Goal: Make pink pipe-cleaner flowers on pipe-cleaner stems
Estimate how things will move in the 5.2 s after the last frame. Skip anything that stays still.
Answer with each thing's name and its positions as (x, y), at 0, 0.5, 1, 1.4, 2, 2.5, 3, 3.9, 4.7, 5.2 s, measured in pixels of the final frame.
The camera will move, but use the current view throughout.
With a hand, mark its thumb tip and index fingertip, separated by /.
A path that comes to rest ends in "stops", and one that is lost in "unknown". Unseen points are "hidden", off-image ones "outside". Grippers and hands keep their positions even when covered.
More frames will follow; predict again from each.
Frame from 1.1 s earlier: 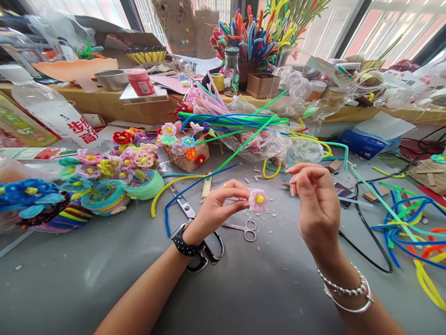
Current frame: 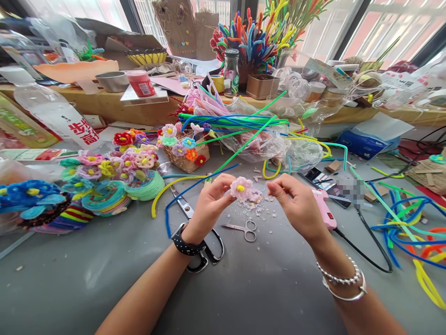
pink pipe-cleaner flower with yellow center: (241, 189) (253, 201) (251, 207) (226, 200) (216, 169) (217, 166) (215, 165) (225, 174) (225, 179) (205, 171)
left hand: (241, 194)/(242, 190) (250, 205)/(253, 203) (249, 209)/(256, 209) (236, 203)/(240, 208) (225, 181)/(229, 181) (222, 177)/(223, 171) (221, 176)/(222, 172) (228, 183)/(229, 178) (223, 177)/(226, 166) (201, 168)/(192, 160)
right hand: (271, 184)/(271, 196) (263, 194)/(260, 197) (285, 179)/(281, 194) (262, 193)/(266, 201) (258, 194)/(259, 197) (262, 187)/(265, 194) (261, 188)/(261, 197) (256, 190)/(252, 194) (262, 188)/(262, 197) (256, 194)/(255, 196)

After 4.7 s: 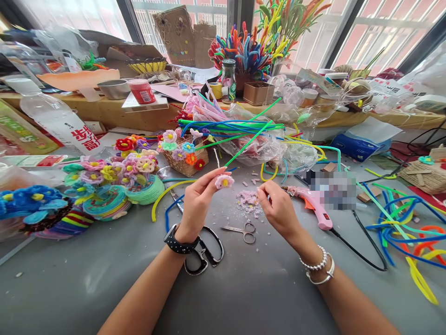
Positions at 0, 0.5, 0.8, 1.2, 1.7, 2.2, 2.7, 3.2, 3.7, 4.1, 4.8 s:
pink pipe-cleaner flower with yellow center: (224, 181) (204, 175) (200, 174) (198, 181) (199, 180) (198, 177) (208, 181) (221, 190) (224, 188) (200, 170) (208, 174)
pale yellow lighter: (205, 192) (205, 192) (205, 192) (205, 192) (208, 190) (224, 181) (239, 186) (243, 188) (242, 187) (229, 190) (221, 193)
left hand: (222, 180)/(225, 169) (201, 171)/(193, 164) (199, 169)/(196, 164) (198, 173)/(199, 171) (197, 171)/(198, 170) (194, 169)/(196, 168) (204, 172)/(204, 174) (218, 181)/(218, 183) (222, 182)/(225, 183) (194, 167)/(192, 166) (204, 172)/(204, 170)
right hand: (259, 190)/(260, 199) (254, 197)/(254, 198) (254, 192)/(262, 209) (216, 192)/(213, 192) (216, 197)/(214, 191) (229, 188)/(225, 184) (238, 184)/(230, 187) (228, 194)/(229, 190) (232, 188)/(235, 191) (229, 186)/(220, 190) (223, 173)/(224, 202)

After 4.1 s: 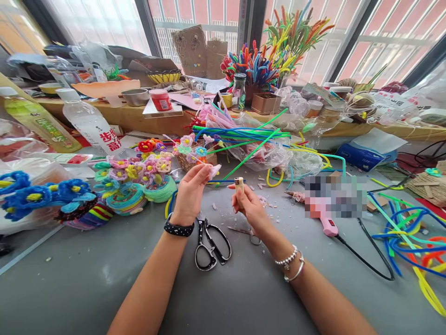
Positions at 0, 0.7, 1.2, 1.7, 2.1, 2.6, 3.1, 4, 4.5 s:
pink pipe-cleaner flower with yellow center: (214, 171) (221, 175) (222, 175) (222, 176) (220, 175) (221, 175) (221, 176) (218, 173) (222, 176)
pale yellow lighter: (240, 191) (232, 194) stops
left hand: (210, 169)/(207, 168) (217, 174)/(217, 172) (217, 173)/(218, 172) (217, 174)/(218, 171) (215, 172)/(216, 170) (214, 172)/(215, 169) (215, 172)/(216, 170) (214, 171)/(213, 170) (217, 172)/(217, 172)
right hand: (239, 188)/(230, 191) (234, 176)/(233, 203) (233, 181)/(234, 204) stops

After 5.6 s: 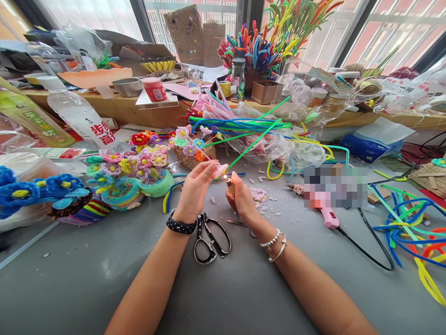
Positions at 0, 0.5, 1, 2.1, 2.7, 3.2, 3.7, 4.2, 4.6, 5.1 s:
pink pipe-cleaner flower with yellow center: (221, 170) (214, 169) (215, 170) (225, 162) (156, 86) (184, 110) (186, 125) (193, 129) stops
pale yellow lighter: (231, 188) (253, 188) (275, 192) (270, 195) (259, 196) (258, 195) (256, 194) (258, 194) (246, 189) (207, 180)
left hand: (216, 166)/(215, 165) (207, 162)/(208, 162) (208, 163)/(209, 163) (224, 177)/(232, 171) (174, 110)/(146, 98) (191, 122)/(177, 106) (191, 136)/(188, 130) (232, 190)/(231, 184) (238, 197)/(234, 199) (201, 186)/(197, 187)
right hand: (233, 174)/(234, 198) (264, 172)/(253, 198) (292, 178)/(272, 203) (277, 181)/(265, 205) (245, 202)/(249, 201) (245, 199)/(249, 200) (250, 197)/(248, 195) (251, 196)/(244, 191) (244, 201)/(239, 194) (270, 184)/(263, 184)

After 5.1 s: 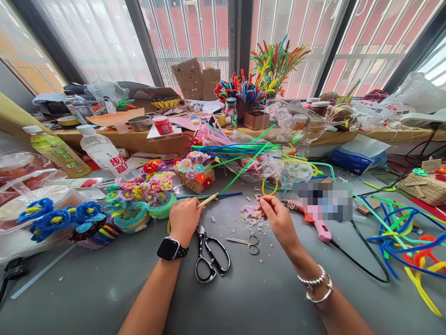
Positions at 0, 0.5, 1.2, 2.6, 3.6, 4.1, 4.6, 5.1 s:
pale yellow lighter: (208, 200) (216, 205) (211, 209) stops
left hand: (203, 206)/(199, 207) (216, 223)/(221, 220) (233, 227)/(240, 226) (237, 236)/(256, 237) (236, 215)/(244, 206) (246, 199)/(257, 192) (255, 188)/(263, 185) (256, 192)/(267, 191)
right hand: (262, 201)/(257, 201) (268, 222)/(264, 224) (265, 225)/(254, 228) (261, 227)/(263, 234) (273, 216)/(265, 215) (269, 210)/(261, 212) stops

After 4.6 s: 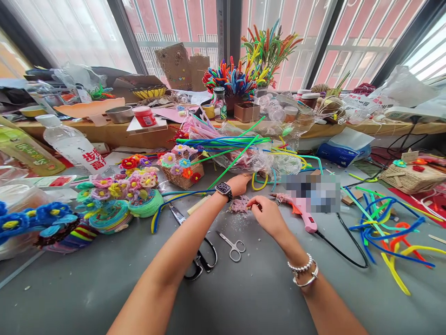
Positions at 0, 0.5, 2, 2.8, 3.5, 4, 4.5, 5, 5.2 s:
red pipe cleaner: hidden hidden hidden (176, 116) (270, 173) (260, 172) (253, 175) (253, 177) (266, 178)
red pipe cleaner: hidden hidden hidden hidden hidden hidden (187, 136) (146, 104) (123, 101)
left hand: (245, 183)/(253, 179) (245, 187)/(257, 185) (182, 140)/(186, 136) (146, 96)/(147, 99) (231, 240)/(235, 234) (170, 139)/(178, 130) (178, 140)/(180, 142) (103, 83)/(101, 84) (85, 86)/(84, 85)
right hand: (255, 206)/(247, 208) (255, 204)/(248, 205) (251, 202)/(247, 198) (250, 203)/(246, 199) (258, 196)/(249, 201) (251, 200)/(245, 208) (247, 203)/(240, 212) (247, 202)/(241, 208) (250, 198)/(244, 202)

